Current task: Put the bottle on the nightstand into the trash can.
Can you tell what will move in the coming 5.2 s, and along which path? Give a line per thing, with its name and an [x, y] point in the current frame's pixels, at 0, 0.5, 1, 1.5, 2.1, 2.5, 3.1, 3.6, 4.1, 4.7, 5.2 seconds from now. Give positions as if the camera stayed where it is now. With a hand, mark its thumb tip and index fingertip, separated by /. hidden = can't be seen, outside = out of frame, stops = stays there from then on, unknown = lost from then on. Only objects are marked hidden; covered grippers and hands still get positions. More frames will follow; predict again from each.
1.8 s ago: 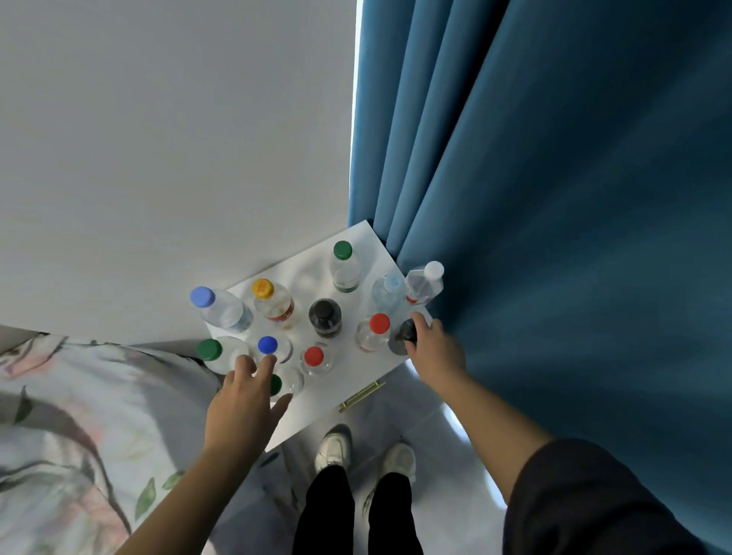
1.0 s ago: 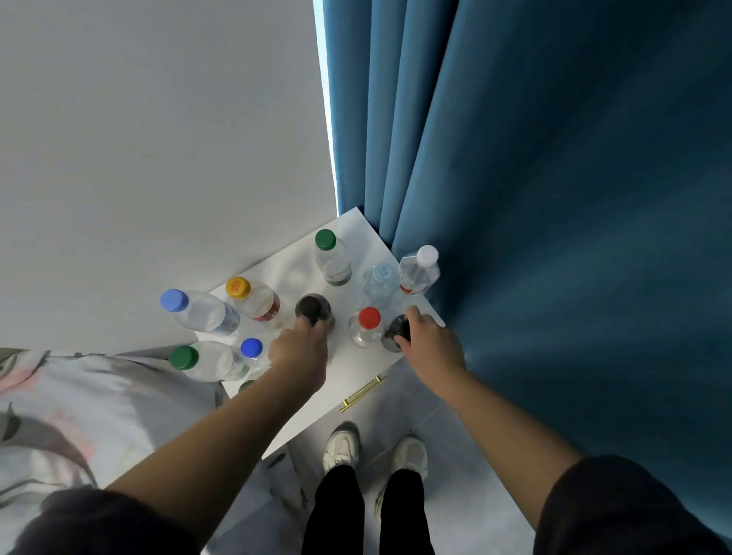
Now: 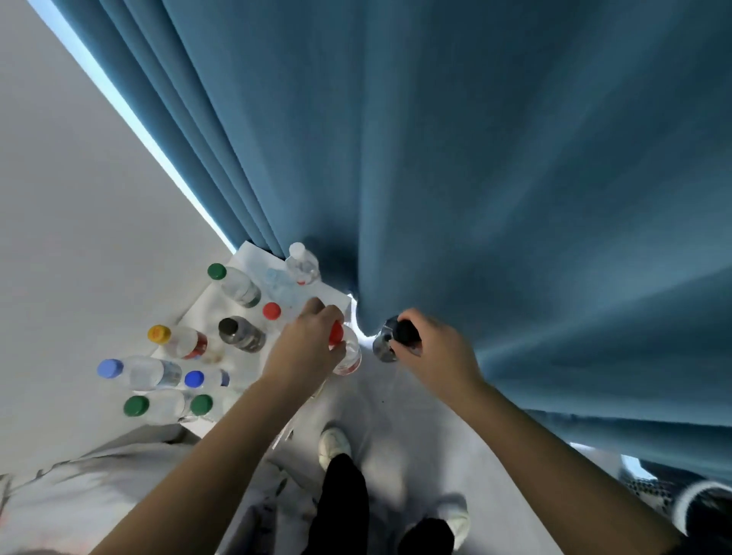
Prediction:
small clear bottle with red cap: [344, 348] [588, 460] outside outside outside outside outside outside hidden hidden hidden
dark bottle with black cap: [392, 340] [665, 487] outside outside outside outside [717, 525] outside hidden hidden hidden
left hand: [346, 338]/[342, 315] [592, 458]/[588, 432] outside outside outside [731, 540]/[731, 531] [698, 512]/[698, 504] outside outside outside/[656, 545] [395, 513]/[338, 476]
right hand: [391, 339]/[398, 324] [666, 482]/[669, 461] outside outside outside outside [711, 526]/[712, 515] outside outside outside [443, 488]/[426, 426]

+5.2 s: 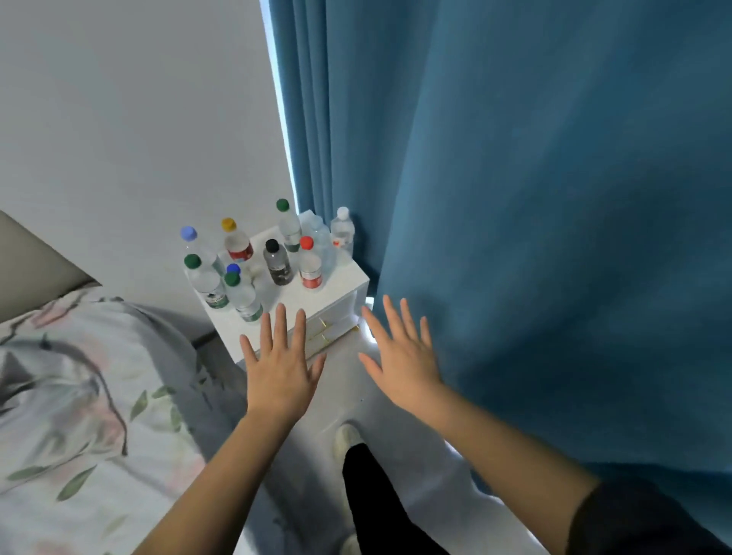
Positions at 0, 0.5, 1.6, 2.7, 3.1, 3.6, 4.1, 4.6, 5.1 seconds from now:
clear bottle with dark blue cap: [239, 275] [239, 275] hidden [223, 217] [238, 173] [354, 218] [567, 388] outside outside
dark labeled bottle with black cap: [277, 262] [277, 262] [272, 264] [264, 216] [309, 205] [409, 249] [604, 427] outside outside
left hand: [323, 349]/[298, 310] [228, 252]/[208, 232] [232, 265]/[233, 262] [210, 207]/[206, 201] [235, 161]/[226, 152] [353, 206]/[347, 195] [574, 375]/[573, 358] outside outside
right hand: [362, 347]/[367, 301] [267, 266]/[259, 231] [264, 249]/[260, 234] [242, 190]/[250, 179] [292, 163]/[307, 157] [411, 213]/[430, 210] [667, 429]/[696, 431] outside outside

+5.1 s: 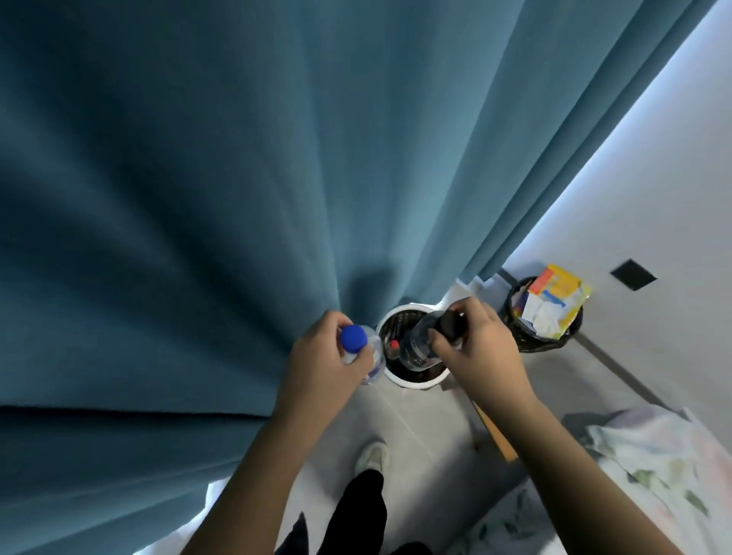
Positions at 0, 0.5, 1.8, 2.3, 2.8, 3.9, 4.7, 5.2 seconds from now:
clear bottle with dark blue cap: [365, 350] [444, 313] hidden hidden [411, 340] hidden hidden hidden
dark labeled bottle with black cap: [428, 340] [495, 307] hidden hidden hidden hidden hidden hidden
left hand: [364, 343]/[350, 334] [443, 308]/[434, 302] [407, 355]/[403, 350] [399, 359]/[398, 355] [416, 347]/[404, 331] [323, 451]/[237, 447] outside outside
right hand: [432, 332]/[449, 319] [496, 303]/[506, 295] [424, 347]/[421, 338] [425, 346]/[421, 337] [430, 338]/[427, 318] [349, 419]/[311, 349] outside outside

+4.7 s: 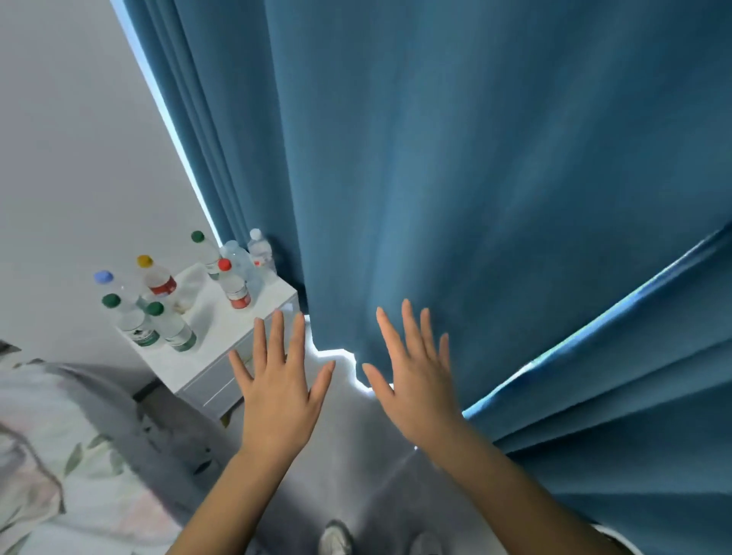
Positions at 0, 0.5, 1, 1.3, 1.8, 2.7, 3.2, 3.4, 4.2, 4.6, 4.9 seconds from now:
clear bottle with green cap: [172, 326] [172, 326] [172, 326] [171, 326] [169, 327] [189, 292] [238, 268] [266, 266] [430, 360] [526, 417] [634, 468]
clear bottle with red cap and red label: [233, 284] [233, 284] [233, 284] [233, 284] [236, 293] [248, 292] [299, 282] [323, 284] [489, 403] [568, 476] [665, 541]
left hand: [330, 357]/[299, 318] [227, 317]/[200, 302] [178, 291]/[150, 278] [165, 286]/[136, 272] [159, 296]/[146, 293] [163, 266]/[155, 264] [222, 244]/[217, 236] [253, 245]/[252, 234] [435, 351]/[437, 332] [546, 416]/[554, 397] [671, 472]/[672, 455]
right hand: [367, 362]/[382, 309] [267, 302]/[271, 261] [227, 267]/[223, 240] [217, 263]/[216, 242] [208, 262]/[211, 253] [218, 252]/[229, 250] [264, 243]/[274, 237] [291, 242]/[303, 235] [500, 384]/[519, 372] [608, 467]/[629, 460] outside

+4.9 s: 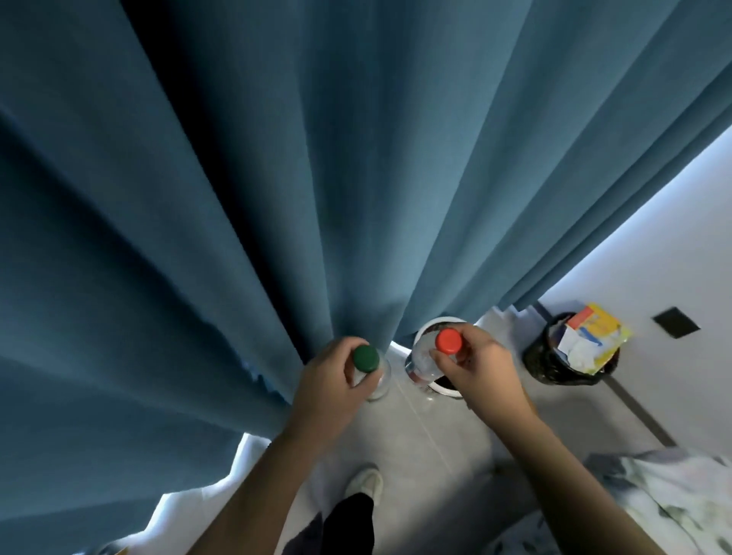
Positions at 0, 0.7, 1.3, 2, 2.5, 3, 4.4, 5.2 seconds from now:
clear bottle with green cap: [372, 370] [480, 326] [467, 346] [458, 363] [452, 374] [458, 377] stops
clear bottle with red cap and red label: [431, 356] [524, 316] [485, 338] [474, 338] [476, 336] [469, 339] [463, 347] [462, 349]
left hand: [377, 372]/[368, 355] [480, 329]/[467, 319] [471, 347]/[459, 340] [464, 361]/[452, 355] [454, 370]/[447, 361] [451, 361]/[446, 357] [430, 348]/[432, 343] [435, 369]/[436, 370]
right hand: [435, 354]/[439, 338] [539, 314]/[545, 301] [491, 339]/[491, 328] [477, 336]/[478, 328] [480, 336]/[484, 328] [471, 335]/[474, 328] [459, 362]/[453, 358] [464, 365]/[459, 366]

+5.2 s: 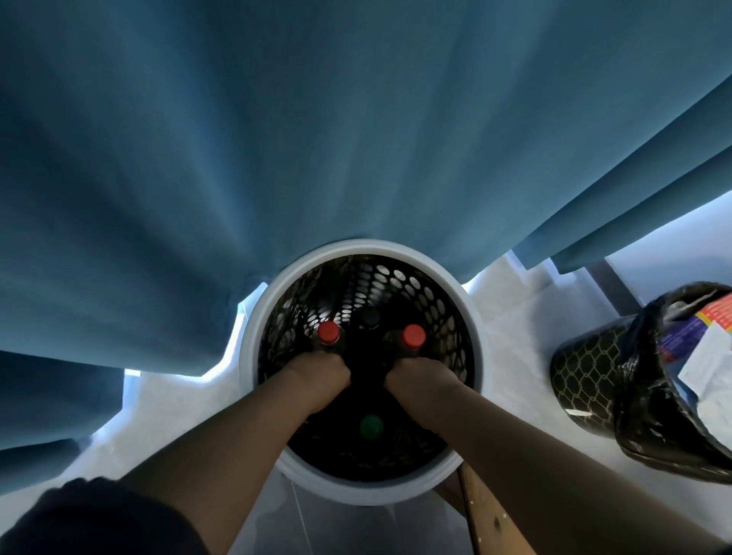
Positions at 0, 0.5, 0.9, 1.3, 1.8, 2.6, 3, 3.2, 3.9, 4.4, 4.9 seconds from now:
left hand: [330, 379]/[338, 379] [318, 395]/[339, 357] unknown
right hand: [407, 383]/[396, 381] [420, 409]/[392, 369] unknown

